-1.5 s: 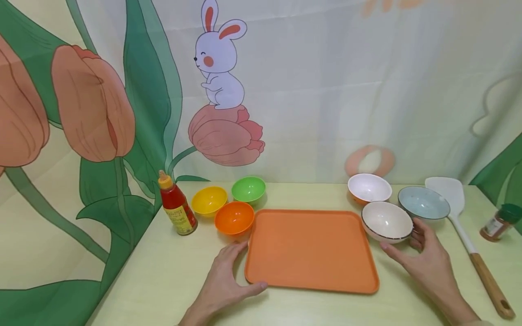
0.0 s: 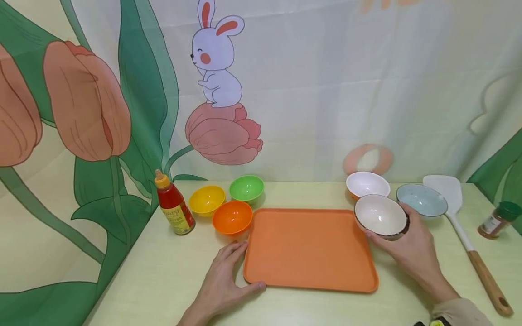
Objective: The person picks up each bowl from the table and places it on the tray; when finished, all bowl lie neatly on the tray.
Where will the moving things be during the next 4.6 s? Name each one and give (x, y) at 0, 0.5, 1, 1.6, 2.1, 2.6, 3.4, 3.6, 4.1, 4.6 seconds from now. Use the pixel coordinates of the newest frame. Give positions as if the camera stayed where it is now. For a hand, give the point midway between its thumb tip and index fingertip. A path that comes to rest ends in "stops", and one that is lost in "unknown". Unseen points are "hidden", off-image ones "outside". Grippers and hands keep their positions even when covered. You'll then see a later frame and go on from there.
cream bowl with dark rim: (380, 216) (353, 203) (313, 199) (283, 202) (273, 208) (266, 210) stops
right hand: (374, 214) (348, 202) (311, 197) (284, 199) (273, 205) (267, 206) (267, 206) (267, 206) (273, 201) (304, 183)

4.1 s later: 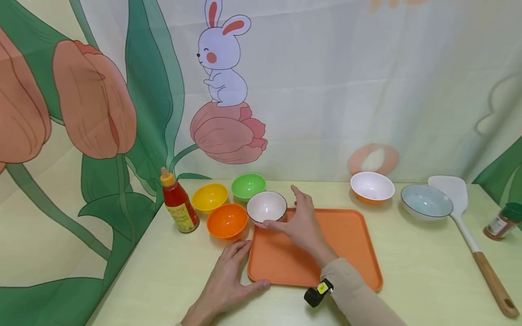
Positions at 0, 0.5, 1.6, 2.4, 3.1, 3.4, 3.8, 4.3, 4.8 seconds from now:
light blue bowl: (427, 202) (427, 202) (427, 202) (427, 202) (425, 202) (425, 202) (425, 201) (427, 202) (426, 190)
right hand: (277, 200) (309, 182) (429, 161) (427, 191) (414, 199) (414, 199) (415, 198) (417, 198) (414, 188)

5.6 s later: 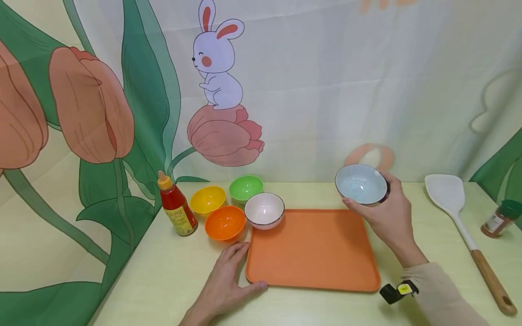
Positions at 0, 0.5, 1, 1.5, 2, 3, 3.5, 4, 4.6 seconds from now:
light blue bowl: (361, 185) (328, 191) (313, 203) (308, 209) stops
right hand: (355, 184) (325, 190) (311, 199) (307, 205) (305, 206) (332, 179) (372, 168) (377, 171) (372, 184)

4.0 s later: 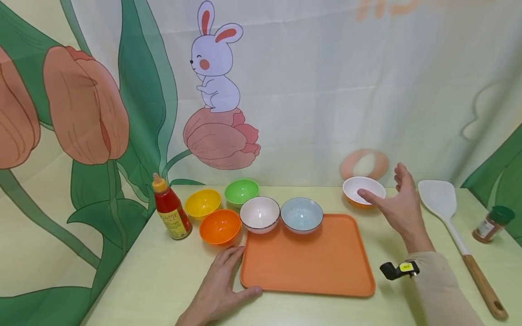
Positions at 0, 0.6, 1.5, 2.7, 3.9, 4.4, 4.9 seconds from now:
orange bowl with white inside: (364, 192) (364, 192) (365, 192) (376, 190) (353, 215) (347, 218) (347, 218)
right hand: (372, 176) (367, 188) (359, 191) (372, 188) (351, 213) (346, 214) (346, 215)

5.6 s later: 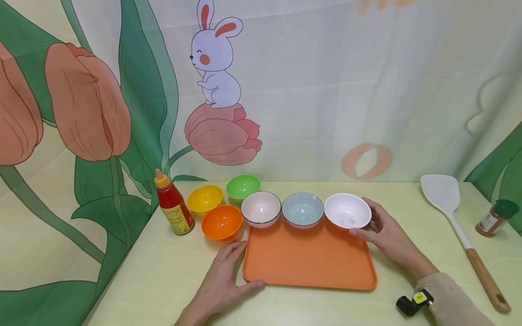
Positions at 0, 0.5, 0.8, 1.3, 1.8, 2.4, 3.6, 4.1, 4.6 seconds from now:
right hand: (348, 209) (357, 202) (366, 195) (377, 215) (364, 246) (354, 256) stops

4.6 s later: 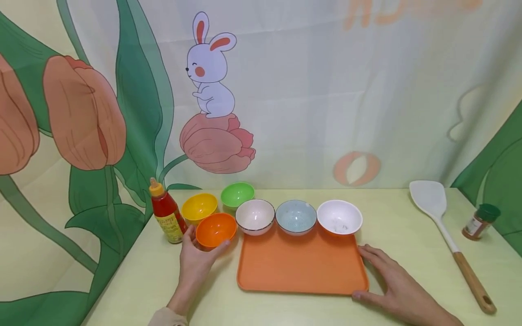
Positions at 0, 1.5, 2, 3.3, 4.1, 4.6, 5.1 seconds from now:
orange plastic bowl: (216, 232) (212, 225) (238, 223) (326, 245) (347, 261) stops
left hand: (213, 226) (213, 219) (237, 218) (317, 238) (337, 249) (334, 247) (330, 236)

